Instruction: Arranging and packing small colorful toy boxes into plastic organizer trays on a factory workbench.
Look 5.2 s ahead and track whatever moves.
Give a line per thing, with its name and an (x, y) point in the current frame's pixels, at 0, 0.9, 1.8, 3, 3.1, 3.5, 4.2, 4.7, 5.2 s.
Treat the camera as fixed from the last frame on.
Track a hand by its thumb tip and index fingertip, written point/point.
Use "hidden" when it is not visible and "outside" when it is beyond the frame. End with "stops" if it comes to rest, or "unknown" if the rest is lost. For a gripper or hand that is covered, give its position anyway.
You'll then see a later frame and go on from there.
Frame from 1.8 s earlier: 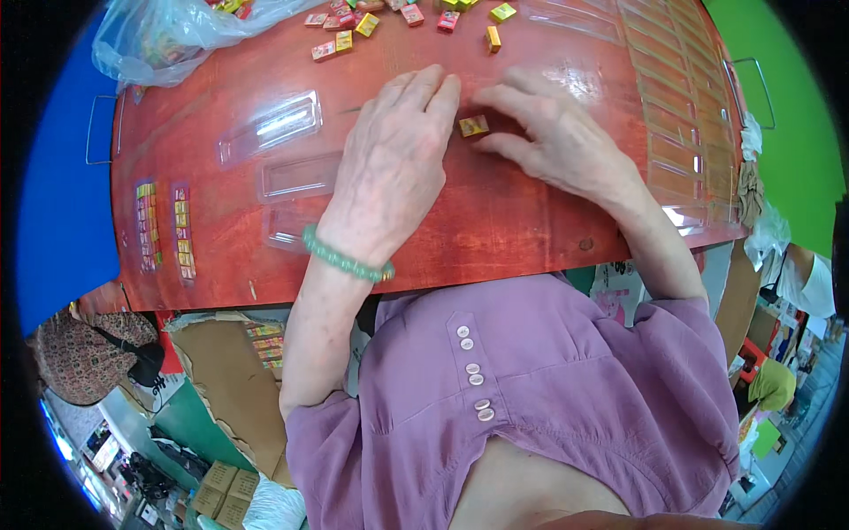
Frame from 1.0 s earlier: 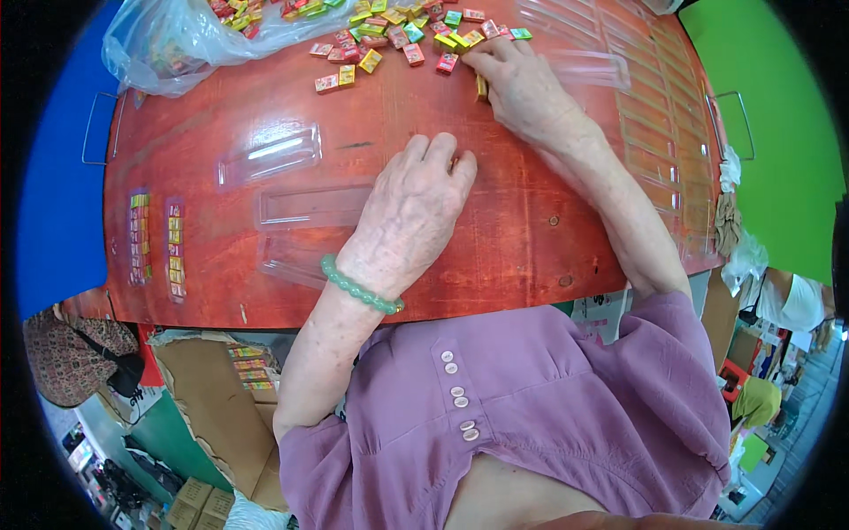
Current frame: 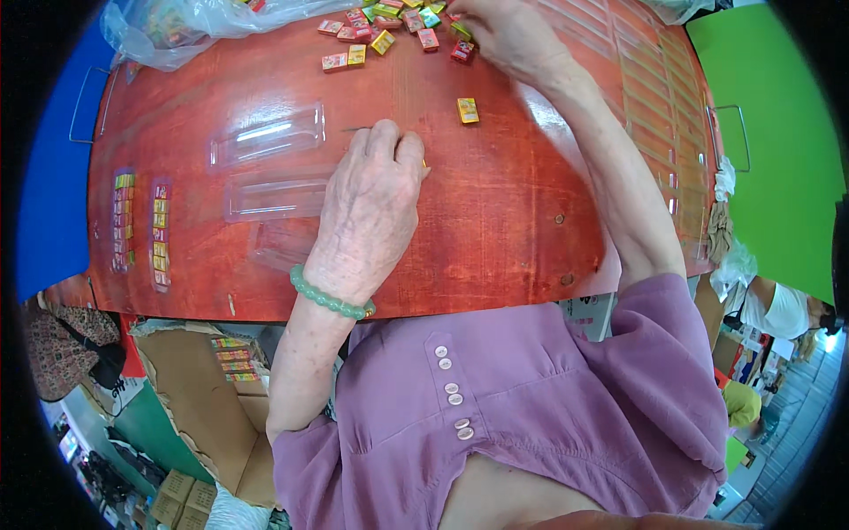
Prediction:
golden yellow toy box: (467, 111) (467, 111) (467, 111) (477, 146) (477, 146) (460, 150) (454, 159) stops
lemon yellow toy box: (515, 93) (502, 123) (509, 121) (510, 145) (510, 145) hidden hidden (503, 152) (503, 152)
lemon yellow toy box: hidden (479, 116) (488, 124) (494, 145) (494, 145) (479, 148) (475, 153) stops
red toy box: hidden (434, 135) (447, 149) (447, 149) (447, 149) (444, 153) (438, 164) stops
left hand: (416, 171)/(408, 160) (433, 155)/(416, 137) (410, 175)/(416, 131) (423, 169)/(426, 137) (423, 170)/(427, 137) (430, 171)/(433, 140) (424, 175)/(422, 154) stops
right hand: (467, 28)/(466, 17) (500, 111)/(495, 93) (505, 130)/(505, 110) (479, 168)/(475, 134) (479, 165)/(476, 132) (464, 164)/(456, 132) (458, 178)/(457, 146) (517, 45)/(509, 34) (473, 11)/outside

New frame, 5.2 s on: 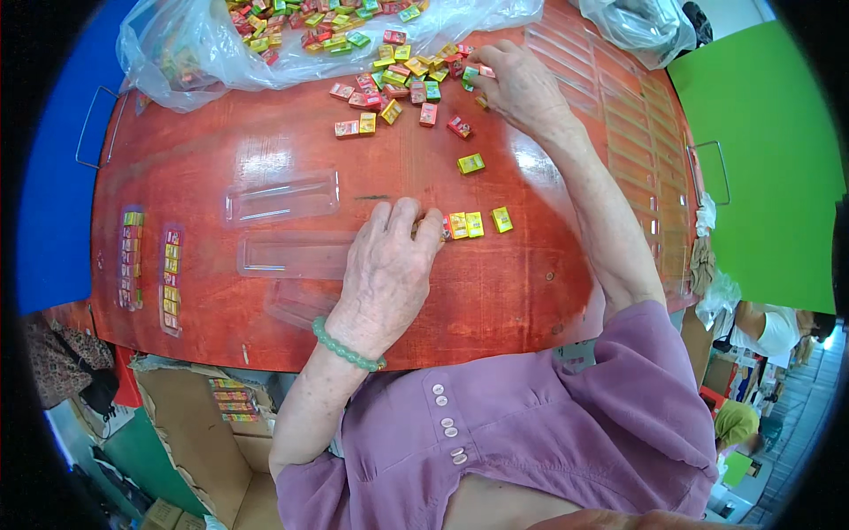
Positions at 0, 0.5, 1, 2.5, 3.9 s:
green toy box: (470, 76) hidden hidden (490, 224) (495, 212)
right hand: (474, 74)/(477, 58) (468, 77)/(464, 61) (482, 84)/(475, 73) (495, 247)/(487, 203) (497, 220)/(491, 191)

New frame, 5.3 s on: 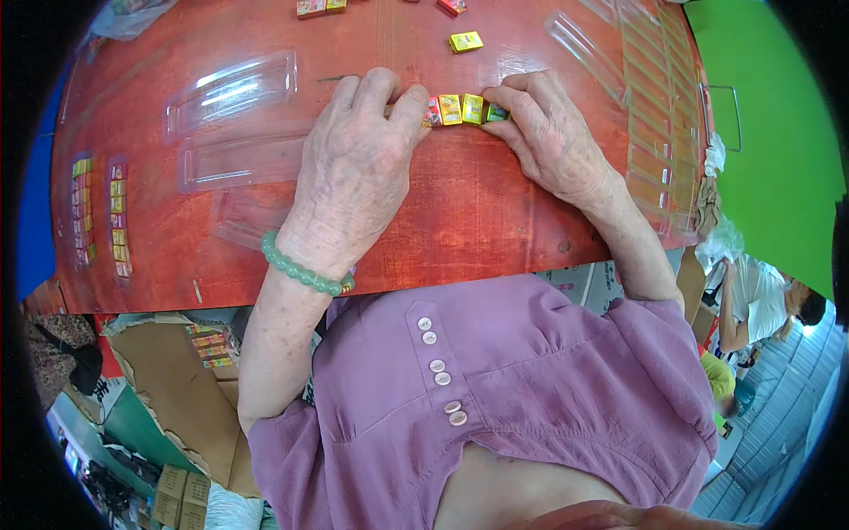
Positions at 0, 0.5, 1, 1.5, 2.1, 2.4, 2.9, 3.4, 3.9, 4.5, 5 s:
clear plastic tray: (252, 219) (252, 219) (252, 219) (252, 219) (252, 219) (252, 219) (265, 226) (289, 236) (331, 233) stops
golden yellow toy box: hidden hidden hidden hidden hidden (249, 196) (258, 194) (277, 206) (311, 211) (298, 211) (297, 224)
golden yellow toy box: (450, 109) (450, 109) (458, 115) (346, 191) (271, 217) (278, 210) (280, 214) (304, 223) (339, 225) stops
lemon yellow toy box: hidden hidden hidden hidden hidden hidden hidden hidden hidden (397, 233) (395, 215)
lemon yellow toy box: (472, 109) (472, 119) (474, 118) (370, 188) (294, 221) (300, 217) (299, 222) (327, 228) (358, 228) (356, 222) (358, 217)
red toy box: (432, 111) (430, 112) hidden hidden (263, 208) (268, 199) (270, 201) (291, 212) (323, 213) (314, 214) (318, 221)
green toy box: (496, 113) (491, 123) hidden hidden hidden (311, 233) (327, 237) (343, 240) (358, 235) (376, 228) (375, 219)
left hand: (418, 127)/(414, 102) (422, 132)/(421, 94) (433, 126)/(436, 104) (325, 209)/(327, 174) (259, 226)/(261, 192) (262, 216)/(253, 169) (273, 246)/(246, 180) (318, 276)/(264, 192) (354, 276)/(296, 187) (352, 270)/(282, 184) (320, 294)/(218, 232)
right hand: (492, 127)/(485, 90) (482, 142)/(472, 94) (489, 130)/(473, 96) (394, 201)/(372, 162) (306, 243)/(301, 207) (317, 249)/(305, 198) (346, 300)/(301, 215) (369, 307)/(313, 237) (402, 269)/(348, 234) (437, 296)/(409, 235) (432, 248)/(408, 213)

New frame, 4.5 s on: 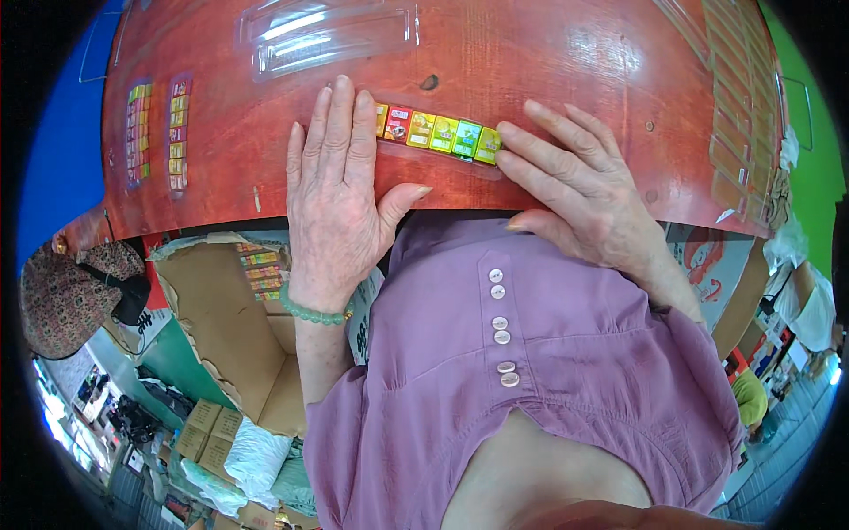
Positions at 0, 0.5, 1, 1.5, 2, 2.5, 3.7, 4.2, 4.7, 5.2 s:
clear plastic tray: (421, 132) (416, 138) (373, 144) (307, 166) (164, 140) (175, 123) (164, 146) stops
clear plastic tray: (334, 41) (334, 41) (334, 41) (334, 41) (334, 41) (334, 41) (371, 70) (381, 91) (352, 67) (346, 82)
clear plastic tray: (318, 13) (318, 13) (318, 13) (318, 13) (318, 13) (318, 13) (318, 13) (318, 13) (327, 23) (318, 37)
golden yellow toy box: (379, 121) (376, 139) hidden hidden hidden hidden hidden hidden hidden hidden
golden yellow toy box: hidden (355, 144) (328, 144) hidden hidden hidden hidden hidden hidden hidden
lemon yellow toy box: (488, 146) (487, 131) (443, 131) (363, 130) (180, 106) (184, 96) (165, 102) stops
green toy box: (466, 139) (464, 132) (424, 134) (342, 143) (177, 123) (180, 113) (163, 117) stops
left hand: (432, 189)/(364, 92) (395, 207)/(289, 131) (435, 186)/(408, 116) (358, 173)/(313, 125) (182, 146)/(152, 138) (195, 129)/(164, 121) (361, 117)/(332, 66) (359, 130)/(336, 90) (325, 117)/(304, 80) (295, 139)/(273, 94)
right hand: (519, 229)/(498, 154) (519, 177)/(497, 135) (487, 157)/(464, 128) (464, 152)/(434, 123) (479, 115)/(461, 78) outside (445, 22)/outside outside (553, 7)/outside outside

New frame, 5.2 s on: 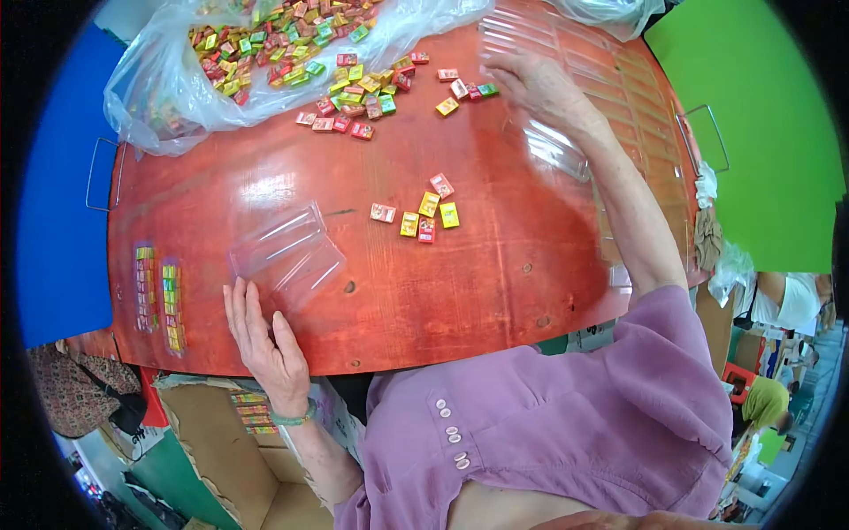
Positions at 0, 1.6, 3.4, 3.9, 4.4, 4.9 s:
lemon yellow toy box: (448, 215) (448, 215) (441, 260) (419, 277) stops
pink toy box: (383, 212) hidden hidden hidden hidden (388, 301)
golden yellow toy box: (410, 224) (416, 220) hidden (399, 294) stops
red toy box: (426, 231) (426, 231) (429, 269) (408, 284) stops
green toy box: (487, 90) hidden (454, 251) (431, 267) stops
left hand: (271, 317)/(251, 283) (390, 247)/(398, 214) (431, 278)/(419, 263) (409, 299)/(394, 275) (414, 300)/(398, 276) (410, 304)/(392, 268)
right hand: (491, 73)/(487, 64) (464, 103)/(477, 95) (454, 260)/(439, 240) (440, 269)/(425, 238) (434, 217)/(435, 186) (448, 215)/(437, 193)

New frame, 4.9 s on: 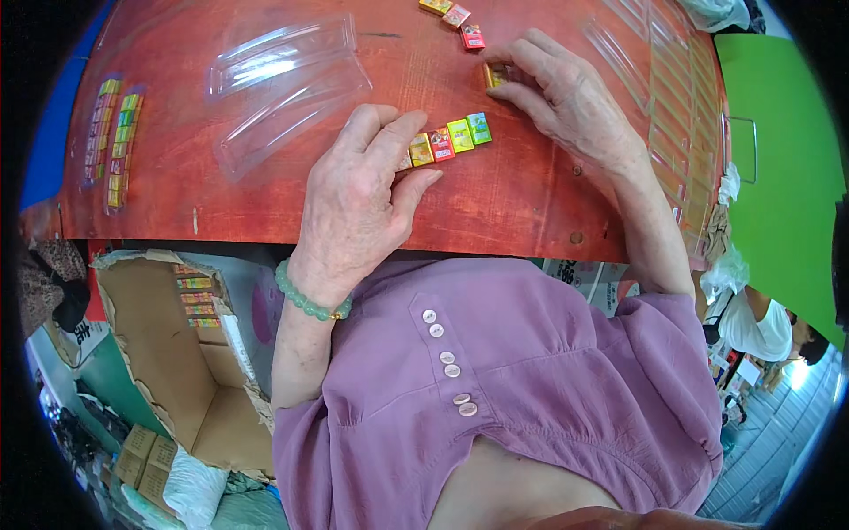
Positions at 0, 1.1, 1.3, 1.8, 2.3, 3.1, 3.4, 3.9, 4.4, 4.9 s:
clear plastic tray: (292, 117) (292, 117) (292, 117) (292, 117) (292, 117) (301, 103) (304, 105) (293, 116) (214, 152) (132, 138)
lemon yellow toy box: (460, 135) (456, 141) (452, 142) (286, 117) (273, 107) (284, 101) (287, 103) (277, 117) (189, 163) (124, 149)
pink toy box: (403, 160) hidden hidden hidden (243, 145) (248, 135) (249, 134) hidden hidden hidden
golden yellow toy box: (421, 150) hidden hidden hidden (255, 130) (264, 126) (265, 126) (261, 138) hidden hidden
red toy box: (440, 144) (442, 149) (441, 149) (280, 128) (268, 118) (278, 114) (280, 115) (273, 126) hidden hidden
green toy box: (479, 129) (475, 139) (471, 141) (301, 109) (290, 97) (301, 89) (303, 91) (294, 105) (197, 147) (125, 134)
golden yellow toy box: (494, 76) hidden hidden hidden (332, 91) (341, 81) (342, 83) (335, 91) (240, 118) (140, 115)
pink toy box: hidden hidden hidden hidden hidden (357, 71) (361, 74) (350, 81) (250, 101) (142, 100)
left hand: (426, 174)/(420, 120) (437, 167)/(432, 131) (438, 170)/(429, 134) (285, 147)/(271, 114) (273, 137)/(245, 105) (289, 173)/(240, 128) (285, 172)/(242, 128) (276, 165)/(227, 114) (219, 182)/(177, 142) (139, 157)/(114, 147)
right hand: (500, 87)/(495, 59) (476, 159)/(464, 120) (476, 157)/(464, 120) (329, 119)/(300, 91) (327, 112)/(296, 72) (391, 134)/(364, 85) (440, 114)/(422, 67) (386, 138)/(352, 85) (355, 142)/(310, 98) (451, 76)/(431, 40)

